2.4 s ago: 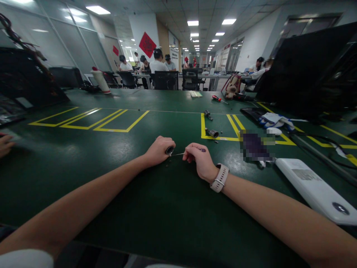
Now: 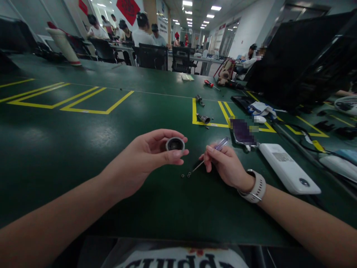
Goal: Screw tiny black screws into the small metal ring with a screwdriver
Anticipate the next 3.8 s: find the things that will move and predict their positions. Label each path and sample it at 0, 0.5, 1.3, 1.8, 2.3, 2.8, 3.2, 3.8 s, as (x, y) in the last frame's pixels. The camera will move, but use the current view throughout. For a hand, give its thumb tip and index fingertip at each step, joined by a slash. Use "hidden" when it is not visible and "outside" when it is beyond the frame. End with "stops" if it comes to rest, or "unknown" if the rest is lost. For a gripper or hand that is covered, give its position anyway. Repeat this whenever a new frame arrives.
small metal ring housing: (175, 146) (177, 148) (182, 155) (181, 154) (173, 141) (169, 140) (169, 143) (175, 149)
purple-handled screwdriver: (212, 153) (211, 157) (219, 195) (223, 177) (201, 176) (184, 181) (187, 215) (204, 184)
tiny black screw: (189, 176) (189, 176) (186, 157) (171, 191) (171, 191) (155, 194) (164, 186) (175, 155)
left hand: (185, 154)/(184, 140) (180, 153)/(185, 142) (186, 160)/(189, 148) (186, 158)/(187, 146) (180, 145)/(179, 135) (176, 144)/(176, 134) (174, 148)/(176, 137) (180, 154)/(181, 143)
right hand: (207, 147)/(207, 160) (202, 155)/(203, 167) (205, 194)/(201, 188) (209, 174)/(205, 178) (192, 180)/(186, 182) (172, 189)/(169, 192) (176, 210)/(170, 208) (194, 180)/(186, 176)

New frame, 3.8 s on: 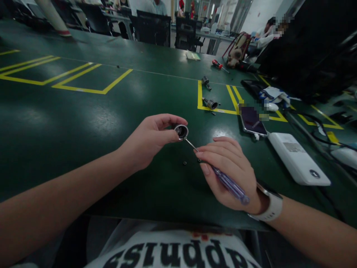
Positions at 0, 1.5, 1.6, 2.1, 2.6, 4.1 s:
small metal ring housing: (181, 132) (183, 137) (183, 136) (186, 135) (191, 142) (188, 137)
purple-handled screwdriver: (218, 172) (219, 151) (218, 151) (216, 181) (223, 177) (225, 142)
tiny black screw: (185, 163) (185, 163) (186, 162) (187, 152) (191, 144) hidden
left hand: (188, 137)/(188, 125) (191, 135)/(191, 130) (191, 136)/(191, 131) (194, 138)/(192, 128) (197, 144)/(198, 136) (194, 139)/(190, 130)
right hand: (204, 167)/(196, 162) (204, 147)/(201, 157) (204, 148)/(201, 156) (203, 172)/(198, 173) (207, 164)/(202, 163) (215, 137)/(214, 152)

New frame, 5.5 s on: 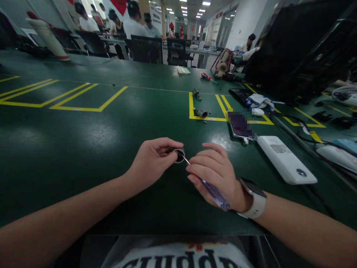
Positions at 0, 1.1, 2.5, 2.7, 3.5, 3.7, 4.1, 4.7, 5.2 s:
small metal ring housing: (178, 156) (142, 117) (146, 128) (149, 131) (148, 133) (148, 132) (149, 131) (148, 132) (145, 129)
purple-handled screwdriver: (206, 185) (173, 125) (164, 130) (166, 135) (162, 132) (162, 131) (167, 134) (166, 133) (161, 129)
left hand: (181, 154)/(185, 147) (150, 123)/(142, 116) (153, 130)/(150, 131) (151, 132)/(151, 132) (152, 133)/(152, 134) (153, 133)/(151, 135) (152, 133)/(151, 134) stops
right hand: (191, 176)/(188, 175) (164, 125)/(164, 125) (164, 129)/(159, 130) (161, 136)/(156, 137) (164, 132)/(159, 134) (166, 130)/(162, 131) (162, 135)/(156, 137) (163, 133)/(158, 136) (166, 128)/(161, 129)

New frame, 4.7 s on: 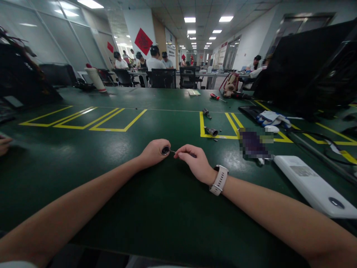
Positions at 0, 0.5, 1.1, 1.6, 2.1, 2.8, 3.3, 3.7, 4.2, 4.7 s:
small metal ring housing: (166, 150) (163, 148) (163, 148) (165, 150) (164, 148) (164, 146) (164, 148) (164, 147) (163, 144) (169, 140)
purple-handled screwdriver: (182, 153) (178, 150) (177, 149) (179, 153) (178, 150) (182, 149) (178, 151) (187, 150) (187, 147) (185, 140)
left hand: (169, 151)/(168, 152) (170, 149)/(167, 151) (168, 149)/(166, 151) (167, 151)/(167, 152) (168, 149)/(166, 150) (166, 148)/(166, 149) (166, 148)/(165, 149) (166, 148)/(165, 149) (169, 148)/(166, 143) (172, 145)/(173, 140)
right hand: (179, 154)/(175, 156) (182, 149)/(177, 150) (181, 148)/(177, 149) (178, 154)/(174, 156) (180, 150)/(177, 151) (185, 148)/(182, 150) (178, 151)/(175, 153) (183, 150)/(179, 152) (187, 146)/(185, 148) (191, 139)/(188, 141)

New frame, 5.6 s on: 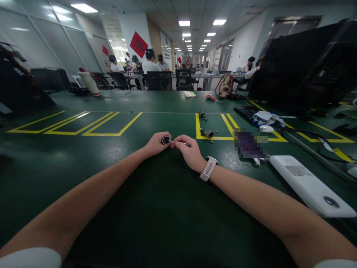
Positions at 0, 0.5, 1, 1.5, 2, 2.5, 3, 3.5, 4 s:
right hand: (176, 142)/(173, 146) (177, 144)/(173, 148) (180, 142)/(178, 144) (176, 145)/(174, 150) (183, 140)/(180, 141) (183, 139)/(181, 141) (181, 142)/(178, 144) (183, 139)/(180, 140) (186, 140)/(183, 141)

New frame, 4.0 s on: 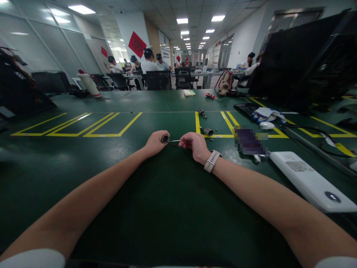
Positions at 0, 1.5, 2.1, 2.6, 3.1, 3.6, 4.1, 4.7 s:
right hand: (185, 138)/(182, 140) (179, 142)/(176, 144) (182, 139)/(180, 140) (183, 137)/(180, 140) (179, 141)/(176, 144) (182, 138)/(179, 140) stops

